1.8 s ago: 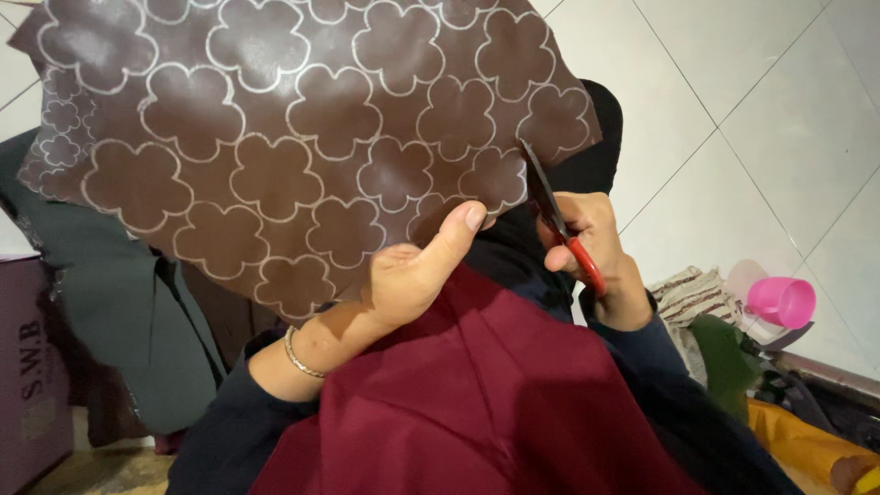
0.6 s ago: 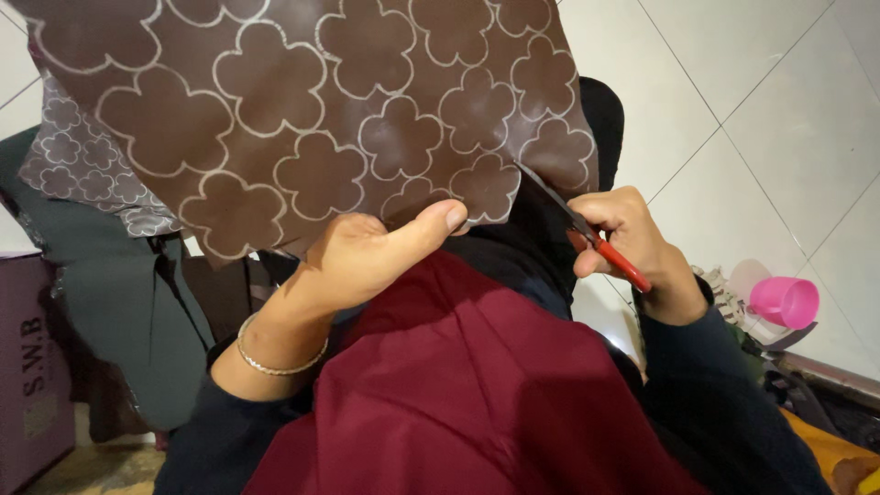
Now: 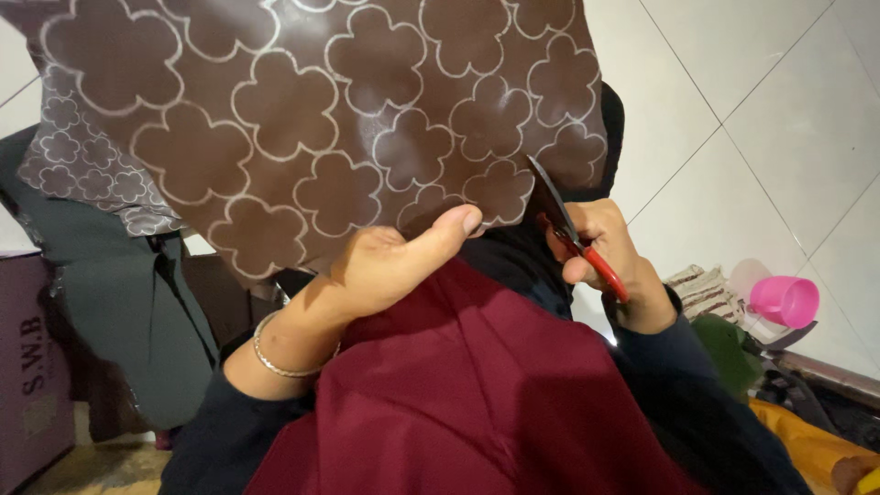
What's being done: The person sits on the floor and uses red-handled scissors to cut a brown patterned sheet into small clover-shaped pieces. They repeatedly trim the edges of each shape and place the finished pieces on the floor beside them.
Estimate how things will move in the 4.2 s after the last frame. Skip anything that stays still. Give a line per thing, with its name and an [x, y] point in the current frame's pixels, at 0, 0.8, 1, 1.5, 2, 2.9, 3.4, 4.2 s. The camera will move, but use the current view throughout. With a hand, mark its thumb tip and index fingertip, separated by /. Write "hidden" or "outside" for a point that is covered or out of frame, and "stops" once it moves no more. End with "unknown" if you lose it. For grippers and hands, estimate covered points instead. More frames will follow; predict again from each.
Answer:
red-handled scissors: [576, 242] [566, 244] [569, 246] [560, 244] [559, 249] [581, 195] [600, 84] [542, 121]
brown clover-patterned sheet: [351, 110] [366, 98] [366, 90] [371, 84] [391, 78] [345, 59] [360, 63] [388, 100]
left hand: [461, 227]/[473, 226] [470, 238]/[480, 226] [445, 220]/[437, 250] [458, 210]/[455, 230] [446, 206]/[437, 230] [393, 152]/[401, 124] [398, 164]/[381, 197] [423, 126]/[429, 99]
right hand: [575, 281]/[572, 255] [568, 283]/[553, 261] [570, 285]/[568, 263] [561, 278]/[551, 259] [559, 288]/[552, 265] [584, 247]/[541, 194] [516, 135]/[541, 120] [490, 178]/[497, 144]

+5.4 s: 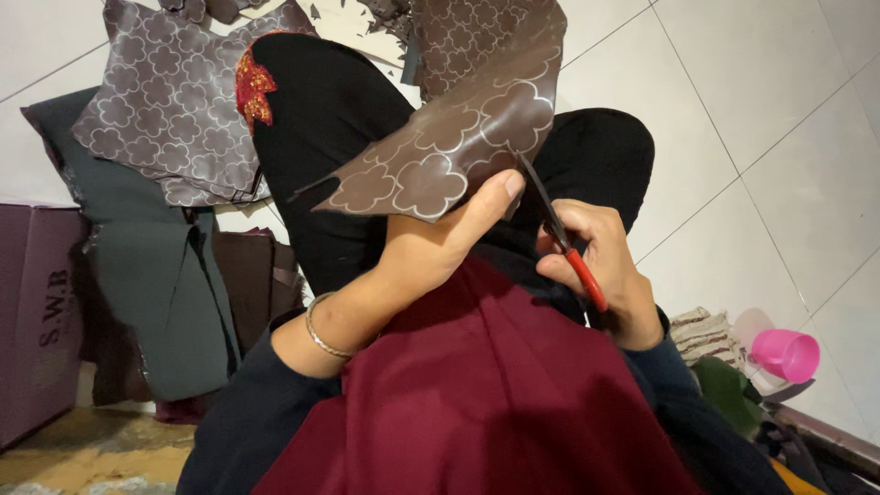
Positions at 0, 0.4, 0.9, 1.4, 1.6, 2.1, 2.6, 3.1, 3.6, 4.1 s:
red-handled scissors: [561, 239] [566, 241] [568, 241] [576, 243] [572, 242] [560, 242] [585, 244] [604, 244] [605, 245] [614, 246]
brown clover-patterned sheet: [467, 138] [476, 136] [477, 140] [475, 141] [481, 140] [480, 144] [481, 147] [482, 145] [483, 145] [496, 157]
left hand: [508, 182]/[508, 185] [515, 190]/[514, 201] [521, 198]/[524, 201] [516, 201]/[519, 193] [523, 198]/[524, 202] [509, 181]/[511, 164] [520, 190]/[518, 183] [526, 201]/[509, 210] [524, 201]/[511, 206] [525, 218]/[510, 219]
right hand: [539, 270]/[552, 245] [548, 276]/[559, 251] [551, 275]/[555, 244] [557, 277]/[574, 248] [551, 276]/[564, 250] [545, 277]/[553, 256] [565, 278]/[583, 252] [588, 285]/[611, 254] [583, 282]/[618, 254] [601, 292]/[632, 262]

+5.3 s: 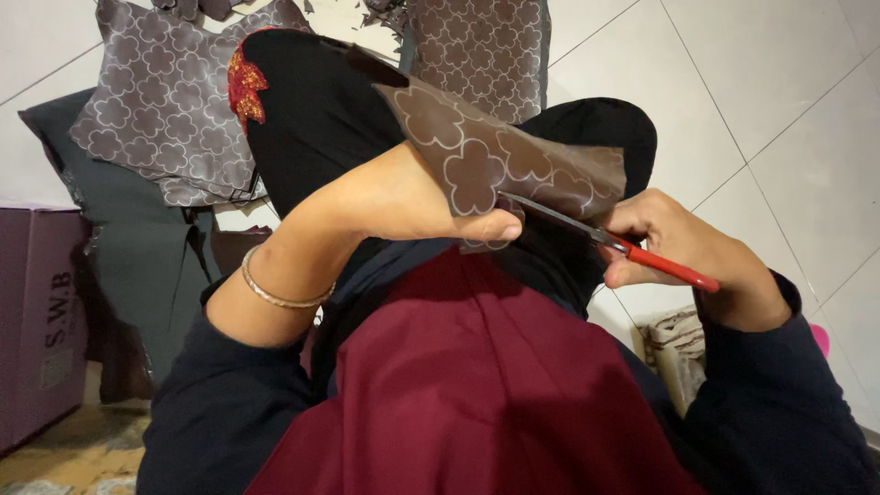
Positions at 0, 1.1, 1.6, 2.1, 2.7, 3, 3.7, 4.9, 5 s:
red-handled scissors: [612, 242] [573, 209] [525, 129] [517, 127] [487, 152] [489, 153] [487, 150] [479, 164] [480, 165]
brown clover-patterned sheet: [509, 162] [489, 153] [451, 58] [521, 31] [493, 57] stops
left hand: [517, 232]/[492, 225] [506, 198]/[520, 175] [492, 68]/[492, 68] [493, 40]/[493, 60] [465, 92]/[469, 95] [461, 92]/[465, 91] [463, 91]/[469, 86] [447, 108]/[455, 99] [446, 107]/[453, 102]
right hand: [606, 287]/[624, 264] [589, 237]/[584, 229] [512, 147]/[523, 165] [495, 132]/[507, 153] [483, 168]/[482, 190] [482, 169]/[482, 192] [483, 165]/[481, 190] [483, 179]/[484, 209] [483, 179]/[482, 209]

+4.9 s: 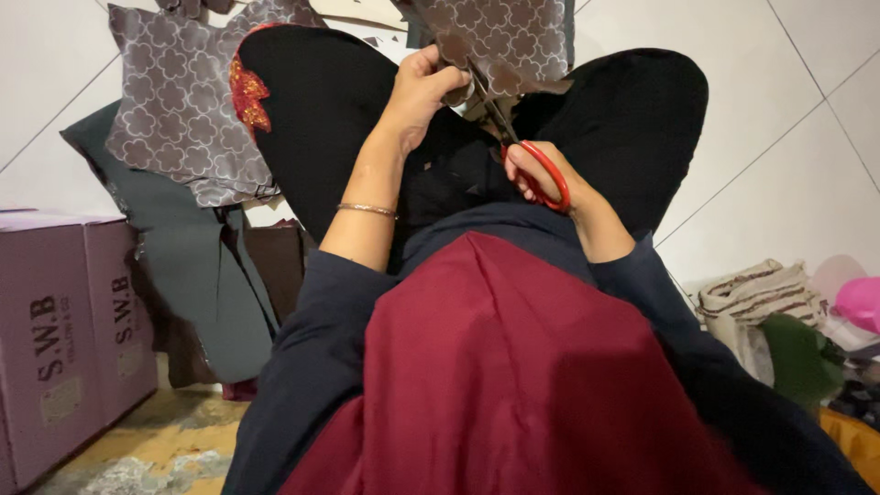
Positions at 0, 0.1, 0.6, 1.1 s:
small brown clover piece: [455, 71] [454, 73] [452, 76] [435, 76]
left hand: [467, 71]/[475, 61] [466, 71]/[473, 64] [463, 80]/[469, 68] [439, 58]/[443, 42]
right hand: [511, 145]/[514, 176] [511, 145]/[513, 177] [502, 147]/[509, 176] [497, 160]/[497, 181]

